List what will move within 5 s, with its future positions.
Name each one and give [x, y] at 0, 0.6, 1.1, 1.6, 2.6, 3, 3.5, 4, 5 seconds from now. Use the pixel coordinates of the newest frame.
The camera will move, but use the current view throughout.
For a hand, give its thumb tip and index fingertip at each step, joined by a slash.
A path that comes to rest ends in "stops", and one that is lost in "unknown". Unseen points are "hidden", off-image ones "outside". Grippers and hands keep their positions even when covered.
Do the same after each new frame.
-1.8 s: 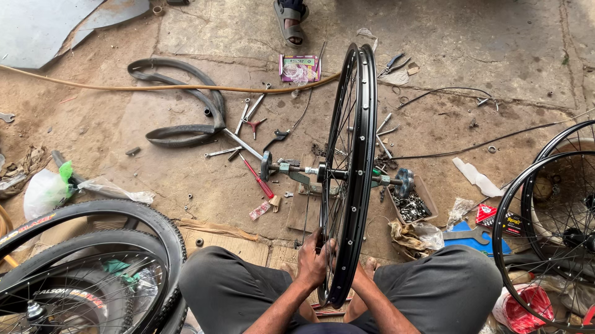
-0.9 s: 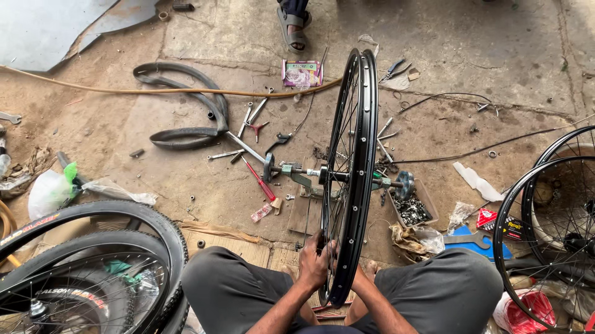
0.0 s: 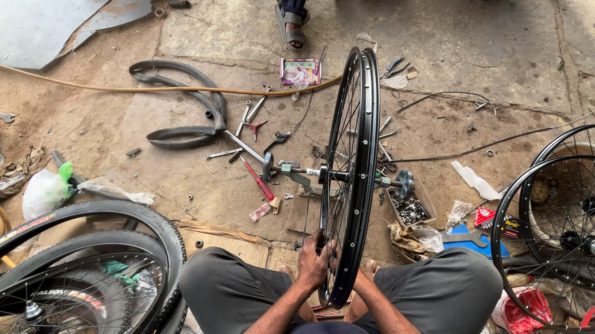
left hand: [335, 242]/[323, 230] [333, 242]/[321, 229] [332, 242]/[320, 230] [332, 243]/[321, 231] [332, 243]/[321, 231] [333, 245]/[321, 231] [334, 245]/[322, 232] [326, 250]/[317, 235] [330, 267]/[313, 269]
right hand: [328, 257]/[328, 251] [328, 255]/[329, 249] [330, 256]/[329, 253] [329, 257]/[328, 253] [328, 260]/[329, 266] [328, 253]/[330, 256] [331, 252]/[331, 258] [326, 263]/[325, 258] [327, 246]/[327, 249]

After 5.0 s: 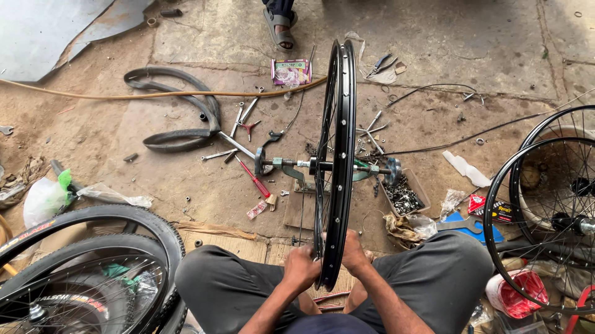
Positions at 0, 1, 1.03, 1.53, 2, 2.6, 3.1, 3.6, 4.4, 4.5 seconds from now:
small round metal spoke wrench: hidden [323, 225] [323, 225] [322, 238] [320, 250] hidden hidden hidden hidden hidden
left hand: [328, 256]/[312, 259] [313, 218]/[320, 225] [316, 221]/[318, 226] [324, 247]/[312, 234] [320, 251]/[331, 241] [322, 249]/[320, 246] [322, 240]/[315, 230] [327, 230]/[327, 228] [321, 244]/[326, 251] [321, 241]/[327, 257]
right hand: [325, 236]/[325, 239] [333, 211]/[328, 206] [333, 213]/[328, 208] [325, 230]/[326, 234] [332, 226]/[326, 227] [328, 260]/[327, 256] [343, 235]/[340, 229] [330, 247]/[332, 247] [324, 250]/[327, 253] [323, 252]/[327, 252]

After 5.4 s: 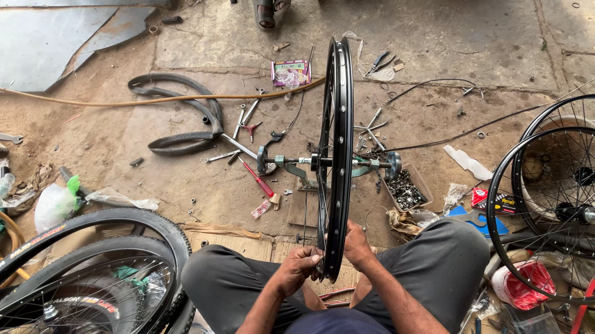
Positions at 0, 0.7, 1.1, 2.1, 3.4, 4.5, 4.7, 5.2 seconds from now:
left hand: [318, 257]/[321, 259] [331, 221]/[319, 210] [335, 175]/[323, 177] [328, 172]/[325, 147] [323, 174]/[316, 146] [314, 253]/[326, 242] [322, 262]/[316, 256] [311, 242]/[323, 254]
right hand: [328, 233]/[332, 231] [331, 214]/[317, 197] [346, 186]/[328, 158] [346, 180]/[336, 167] [337, 182]/[316, 165] [347, 223]/[342, 220] [338, 245]/[330, 237] [321, 250]/[323, 256]

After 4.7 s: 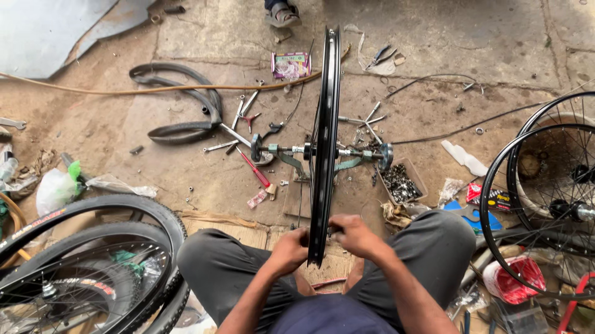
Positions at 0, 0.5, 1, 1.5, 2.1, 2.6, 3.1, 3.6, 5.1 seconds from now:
left hand: [317, 248]/[312, 243] [307, 230]/[319, 242] [307, 223]/[308, 223] [316, 225]/[315, 211] [289, 145]/[291, 143] [307, 50]/[326, 68] [306, 163]/[316, 156] [278, 233]/[283, 240] [286, 239]/[287, 241]
right hand: [333, 232]/[326, 225] [317, 238]/[319, 244] [323, 226]/[321, 229] [340, 185]/[338, 177] [329, 197]/[330, 192] [328, 198]/[329, 194] [326, 199]/[327, 193] [327, 196]/[326, 190] [331, 198]/[330, 201]

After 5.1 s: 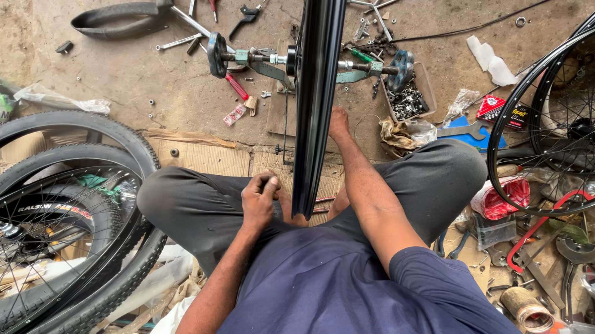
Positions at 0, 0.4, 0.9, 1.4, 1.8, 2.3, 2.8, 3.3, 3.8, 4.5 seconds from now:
left hand: [275, 179]/[276, 178] [289, 193]/[290, 179] [295, 198]/[293, 182] [295, 198]/[293, 185] [295, 198]/[292, 186] [294, 197]/[292, 185] [294, 198]/[292, 185] [295, 197]/[292, 186] [293, 219]/[293, 206] [301, 209]/[297, 204]

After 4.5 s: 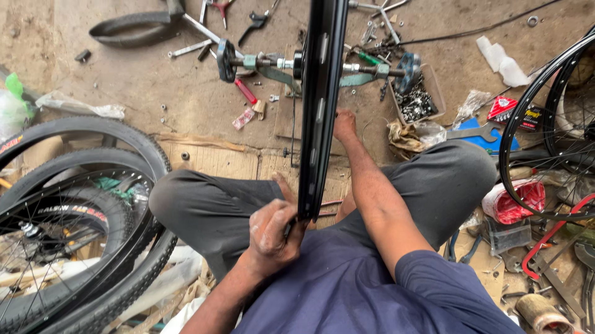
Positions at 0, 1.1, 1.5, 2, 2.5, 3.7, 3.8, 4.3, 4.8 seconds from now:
black spoked bicycle wheel: [320, 67] [303, 65] [302, 75] [304, 68] [324, 60] [326, 52] [323, 53] [308, 65] [297, 75]
small round metal spoke wrench: hidden [326, 156] [316, 172] [322, 169] hidden [336, 149] [332, 149] [319, 165] [310, 169]
left hand: [305, 213]/[301, 208] [303, 154]/[310, 150] [304, 161]/[304, 147] [314, 182]/[306, 180] [303, 190]/[312, 186] [312, 140]/[313, 129] [312, 142]/[312, 134] [300, 156]/[304, 153] [300, 161]/[299, 168]
right hand: [333, 115]/[328, 113] [323, 159]/[321, 148] [315, 170]/[312, 164] [323, 160]/[316, 156] [320, 160]/[317, 161] [335, 153]/[328, 139] [337, 157]/[327, 136] [321, 160]/[317, 156] [309, 169]/[313, 163]

